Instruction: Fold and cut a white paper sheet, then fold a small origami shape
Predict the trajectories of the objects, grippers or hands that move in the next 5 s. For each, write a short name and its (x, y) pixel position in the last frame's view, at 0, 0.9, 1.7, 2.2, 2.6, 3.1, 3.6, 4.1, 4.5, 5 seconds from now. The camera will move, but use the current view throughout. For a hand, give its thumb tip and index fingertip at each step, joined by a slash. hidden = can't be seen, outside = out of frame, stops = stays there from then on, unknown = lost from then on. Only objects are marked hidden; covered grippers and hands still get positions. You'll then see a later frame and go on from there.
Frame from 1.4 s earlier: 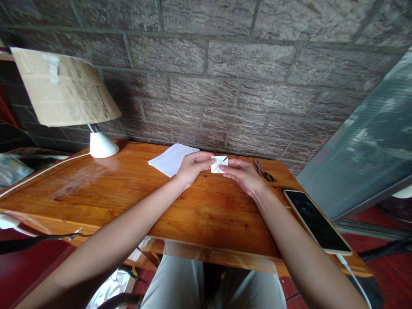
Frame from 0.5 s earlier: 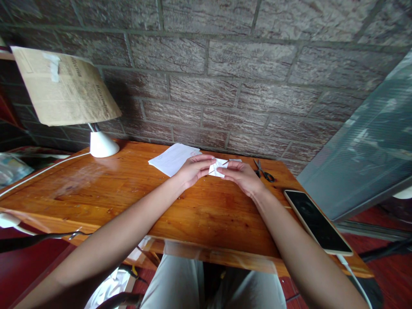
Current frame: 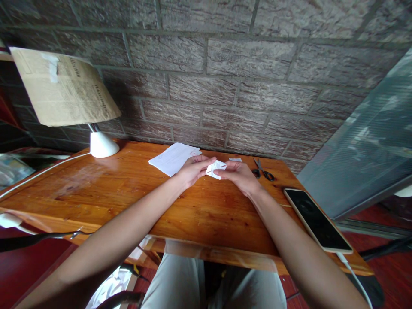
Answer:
left hand: (216, 158)/(214, 160) (218, 162)/(218, 157) (218, 163)/(218, 158) (220, 167)/(222, 157) (221, 168)/(223, 157) (220, 165)/(220, 161) (218, 163)/(217, 158) (216, 157)/(214, 156) stops
right hand: (215, 173)/(217, 169) (220, 162)/(219, 164) (219, 166)/(219, 165) (222, 162)/(222, 158) (223, 163)/(222, 157) (220, 165)/(220, 160) (217, 165)/(221, 161) (216, 166)/(214, 161) stops

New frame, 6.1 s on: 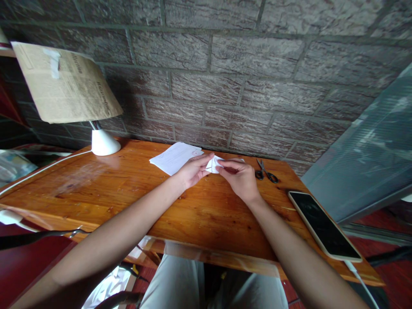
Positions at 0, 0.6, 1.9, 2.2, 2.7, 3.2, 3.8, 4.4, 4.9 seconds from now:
left hand: (216, 154)/(215, 157) (220, 157)/(217, 157) (220, 158)/(218, 156) (221, 161)/(220, 158) (222, 163)/(221, 160) (221, 164)/(221, 161) (221, 161)/(219, 160) (221, 158)/(222, 156) (224, 163)/(228, 161)
right hand: (218, 167)/(216, 162) (218, 165)/(217, 161) (224, 165)/(224, 162) (224, 168)/(221, 166) (221, 169)/(219, 170) (222, 172)/(218, 170) (218, 170)/(217, 168) (220, 162)/(220, 163) (226, 159)/(224, 159)

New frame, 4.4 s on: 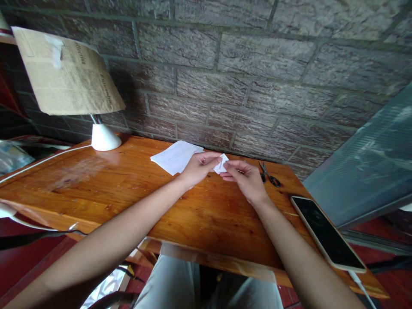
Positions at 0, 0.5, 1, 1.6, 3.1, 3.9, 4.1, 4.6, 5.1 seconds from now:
small white origami paper: (221, 164) (224, 172) (224, 175) (224, 177) (226, 176) (227, 178) (228, 178) (228, 183) (228, 183)
left hand: (226, 159)/(226, 157) (229, 165)/(232, 163) (230, 168)/(233, 168) (230, 169)/(233, 170) (231, 177)/(234, 167) (233, 176)/(237, 174) (231, 173)/(234, 174) (231, 178)/(233, 180) (231, 179)/(232, 180)
right hand: (224, 164)/(224, 164) (231, 161)/(228, 161) (232, 167)/(228, 165) (230, 169)/(227, 166) (230, 169)/(228, 169) (233, 171)/(228, 167) (233, 171)/(229, 167) (234, 176)/(229, 172) (233, 176)/(228, 174)

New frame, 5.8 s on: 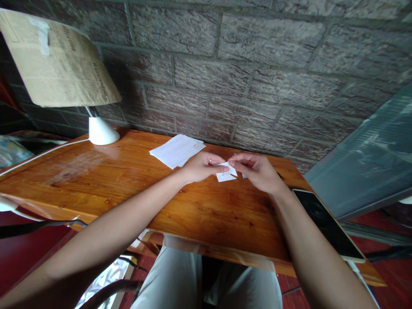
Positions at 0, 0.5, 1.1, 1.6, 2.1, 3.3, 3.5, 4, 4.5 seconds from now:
left hand: (231, 171)/(231, 171) (231, 172)/(232, 171) (231, 172)/(231, 171) (232, 171)/(231, 171) (232, 171)/(232, 170) (230, 160)/(230, 167) (229, 161)/(230, 166) stops

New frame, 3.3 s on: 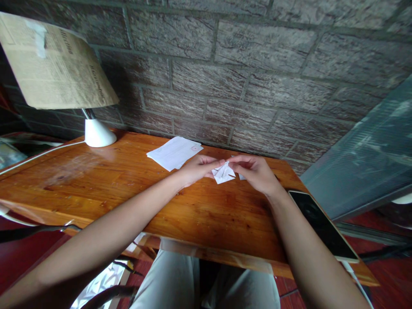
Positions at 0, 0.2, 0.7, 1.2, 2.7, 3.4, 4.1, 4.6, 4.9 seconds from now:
small white origami paper: (223, 173) (223, 173) (224, 174) (225, 175) (225, 173) (227, 172) (223, 167) (224, 167) (227, 164)
left hand: (226, 162)/(227, 169) (226, 163)/(227, 168) (228, 166)/(226, 167) (228, 165)/(228, 167) (230, 164)/(228, 168) (230, 166)/(229, 168) (226, 165)/(226, 163) (228, 164)/(226, 164) (226, 164)/(225, 159)

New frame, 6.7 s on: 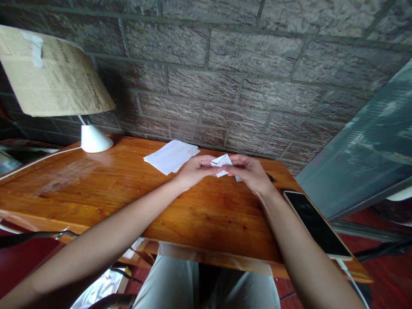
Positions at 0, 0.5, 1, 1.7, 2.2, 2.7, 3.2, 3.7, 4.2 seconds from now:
small white origami paper: (222, 165) (224, 171) (218, 160) (215, 159) (212, 160) (214, 165) (219, 168) (217, 174) (217, 173)
left hand: (224, 171)/(224, 164) (226, 175)/(224, 172) (218, 159)/(216, 155) (218, 161)/(216, 158) (212, 151)/(211, 157) (221, 166)/(220, 165) (220, 166)/(219, 161) (217, 168)/(217, 163) (217, 164)/(218, 162)

